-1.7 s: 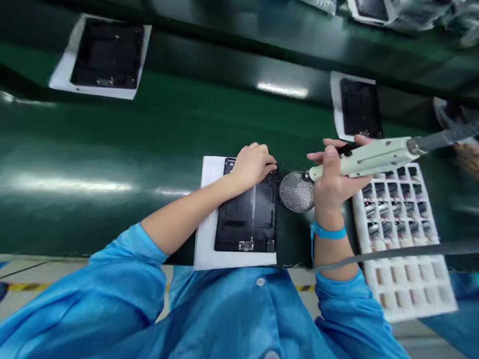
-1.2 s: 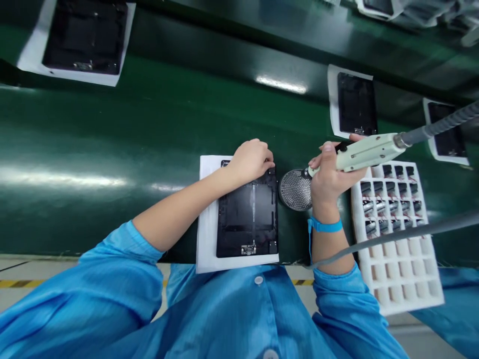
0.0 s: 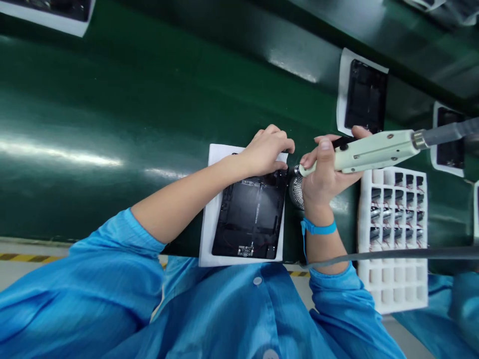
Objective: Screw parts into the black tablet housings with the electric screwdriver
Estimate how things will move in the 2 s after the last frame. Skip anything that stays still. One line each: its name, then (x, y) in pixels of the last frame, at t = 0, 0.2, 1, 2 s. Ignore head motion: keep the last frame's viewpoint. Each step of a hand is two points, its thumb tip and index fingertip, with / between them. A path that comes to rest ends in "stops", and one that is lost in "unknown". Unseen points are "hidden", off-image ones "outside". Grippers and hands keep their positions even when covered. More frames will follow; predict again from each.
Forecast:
pale green electric screwdriver: (370, 153) (363, 152) (393, 160) (383, 157)
right hand: (328, 136)/(347, 127) (324, 140)/(341, 132) (355, 144)/(383, 135) (346, 142)/(375, 134)

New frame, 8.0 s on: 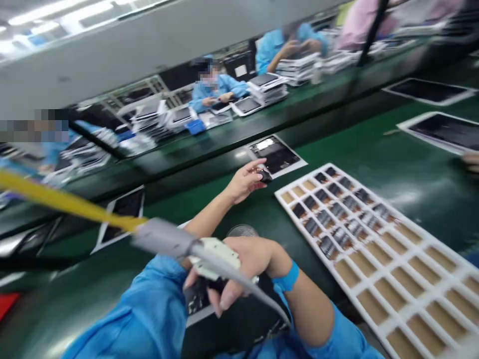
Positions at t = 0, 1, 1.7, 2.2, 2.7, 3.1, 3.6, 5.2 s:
pale green electric screwdriver: (214, 261) (222, 242) (223, 230) (233, 215) (224, 211) (229, 214) (232, 213) (234, 208)
bunch of small black wired parts: (263, 175) hidden hidden (128, 271) stops
left hand: (262, 179)/(265, 163) (141, 268)/(143, 267) (153, 250)/(154, 251) (210, 218)/(212, 223) (212, 217)/(215, 220) (214, 224)/(219, 227) (214, 225)/(215, 230) (214, 218)/(212, 218)
right hand: (232, 339)/(188, 299) (215, 270)/(210, 247) (203, 256)/(209, 232) (211, 231)/(219, 214) (204, 221)/(216, 203) (209, 220)/(220, 205) (210, 220)/(222, 204) (211, 211)/(232, 197)

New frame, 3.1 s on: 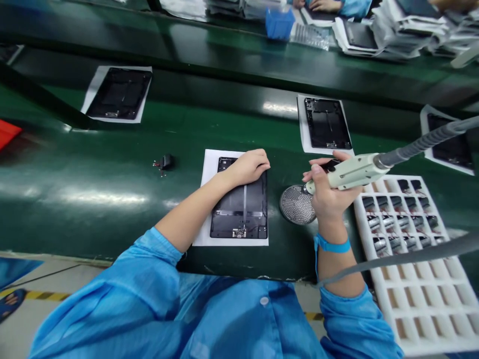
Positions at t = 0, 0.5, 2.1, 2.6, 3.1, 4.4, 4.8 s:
pale green electric screwdriver: (352, 174) (353, 174) (348, 169) (338, 150) (327, 129) hidden hidden
left hand: (265, 166)/(268, 171) (266, 167)/(264, 172) (264, 160)/(260, 158) (268, 165)/(265, 169) (265, 162)/(262, 159) (268, 161)/(264, 163) (263, 160)/(261, 159)
right hand: (313, 166)/(329, 156) (318, 167)/(331, 156) (310, 156)/(336, 154) unknown

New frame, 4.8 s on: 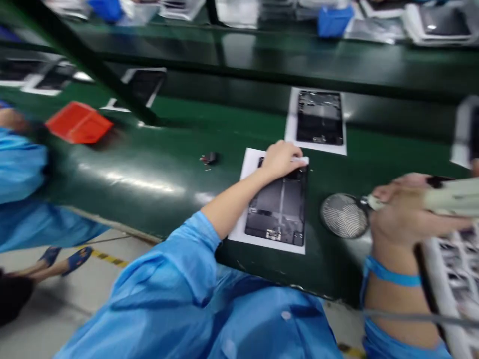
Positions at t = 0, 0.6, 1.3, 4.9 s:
pale green electric screwdriver: hidden (418, 182) (397, 124) (444, 207)

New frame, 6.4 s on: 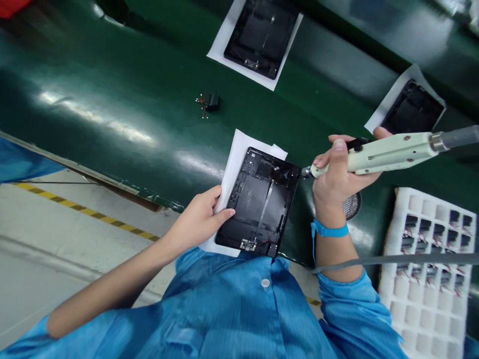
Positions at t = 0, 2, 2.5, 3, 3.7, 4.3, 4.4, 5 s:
pale green electric screwdriver: (382, 155) (412, 197) (411, 167) (410, 175) (448, 191) (431, 187) stops
black tablet housing on white sheet: (259, 202) outside stops
black tablet housing on white sheet: (261, 35) (224, 6) hidden hidden (276, 189) stops
bunch of small black wired parts: (210, 102) (210, 102) (210, 102) (210, 102) (216, 106) (216, 110) (212, 116) (214, 125)
small black part: hidden hidden hidden hidden hidden (217, 108) (213, 114) (279, 145)
left hand: (235, 210)/(232, 203) outside/(192, 11) unknown
right hand: (342, 142)/(370, 130) (386, 171)/(414, 175) (395, 157)/(388, 154) (395, 163)/(391, 160) (407, 171)/(431, 164) (392, 167)/(418, 163) (393, 166)/(415, 163) (398, 165)/(409, 163)

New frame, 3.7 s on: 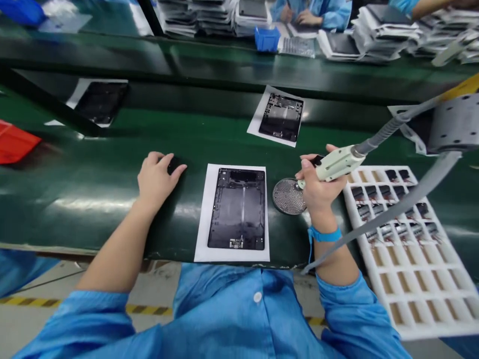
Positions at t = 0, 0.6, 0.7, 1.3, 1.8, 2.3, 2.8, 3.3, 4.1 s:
pale green electric screwdriver: (337, 165) (330, 165) (329, 166) (329, 165) (343, 167) (330, 148) (295, 143) (289, 146) (321, 162)
bunch of small black wired parts: (173, 165) (173, 167) (171, 172) (173, 179) (175, 184) stops
small black part: hidden (175, 165) (172, 171) (218, 176) hidden hidden hidden hidden hidden
left hand: (180, 167)/(175, 157) (176, 169)/(173, 174) (175, 176)/(170, 181) (215, 177)/(216, 177) (261, 171)/(261, 175) stops
right hand: (304, 161)/(322, 150) (299, 161)/(318, 151) (299, 161)/(317, 152) (299, 159)/(316, 153) (308, 160)/(329, 151) (292, 144)/(316, 131) (266, 144)/(288, 132) (261, 146)/(281, 134) (291, 156)/(311, 150)

